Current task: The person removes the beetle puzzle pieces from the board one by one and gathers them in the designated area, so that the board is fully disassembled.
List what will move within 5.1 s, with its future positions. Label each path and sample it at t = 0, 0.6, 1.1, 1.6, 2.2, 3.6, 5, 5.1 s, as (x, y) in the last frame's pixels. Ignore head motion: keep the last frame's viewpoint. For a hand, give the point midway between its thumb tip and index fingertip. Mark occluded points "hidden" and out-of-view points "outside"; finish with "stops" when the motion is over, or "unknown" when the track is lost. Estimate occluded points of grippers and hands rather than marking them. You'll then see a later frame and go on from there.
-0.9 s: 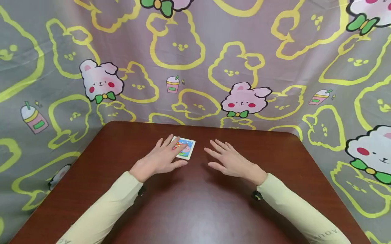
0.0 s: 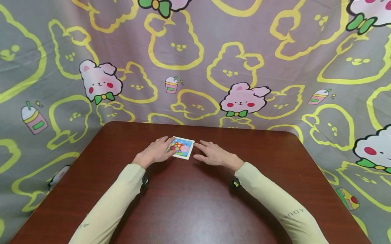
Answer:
white beetle puzzle board: (181, 148) (181, 148) (181, 149) (183, 153) (183, 153) (186, 156) (189, 160) (189, 161)
blue and red corner puzzle piece: hidden (176, 141) (176, 142) (176, 147) (176, 147) (180, 149) (182, 153) (183, 154)
blue edge puzzle piece: (184, 142) (183, 143) (183, 143) (183, 147) (183, 147) (186, 150) (189, 154) (190, 154)
blue corner puzzle piece: (189, 144) (189, 144) (190, 144) (191, 147) (190, 147) (193, 150) (197, 154) (197, 154)
right hand: (194, 151) (190, 155) (189, 158) (193, 163) (194, 163) (197, 165) (201, 168) (201, 169)

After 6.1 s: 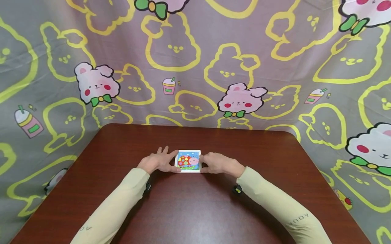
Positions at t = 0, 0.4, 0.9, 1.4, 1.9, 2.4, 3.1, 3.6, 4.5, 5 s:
white beetle puzzle board: (188, 161) (188, 161) (190, 162) (193, 166) (196, 170) (198, 174) stops
blue and red corner puzzle piece: (181, 155) (182, 154) (183, 156) (186, 159) (189, 163) (191, 166) stops
blue edge puzzle piece: (189, 155) (189, 154) (190, 156) (193, 159) (196, 163) (198, 166) (198, 166) (198, 166) hidden hidden
blue corner puzzle piece: (195, 155) (195, 155) (197, 156) (200, 159) (203, 163) (205, 166) (205, 167) (206, 167) hidden hidden
right hand: (200, 170) (200, 170) (202, 171) (205, 175) (208, 180) (211, 183) (203, 167) (199, 162) (190, 167) (190, 169)

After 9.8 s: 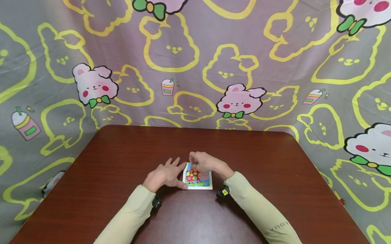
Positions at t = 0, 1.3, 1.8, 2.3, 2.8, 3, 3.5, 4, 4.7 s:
blue and red corner puzzle piece: (193, 167) (216, 162) (227, 165) (228, 167) stops
right hand: (191, 167) (216, 162) (227, 164) (227, 165) (223, 164) (215, 162) (203, 165) (197, 166) (195, 169)

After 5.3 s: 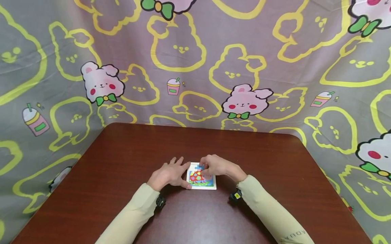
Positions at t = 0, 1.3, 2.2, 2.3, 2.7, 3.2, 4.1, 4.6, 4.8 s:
blue edge puzzle piece: (200, 167) (203, 166) (202, 167) (201, 167) (201, 166) (210, 161) (230, 162) (239, 166) (242, 167)
right hand: (200, 172) (200, 170) (200, 170) (200, 171) (200, 168) (210, 162) (230, 163) (239, 167) (242, 168)

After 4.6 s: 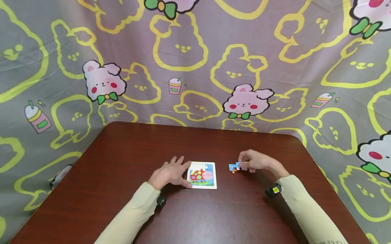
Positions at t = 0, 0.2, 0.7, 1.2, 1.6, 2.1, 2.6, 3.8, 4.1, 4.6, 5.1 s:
right hand: (240, 166) (242, 167) (245, 168) (246, 167) (242, 164) (231, 163) (217, 163) (210, 169) stops

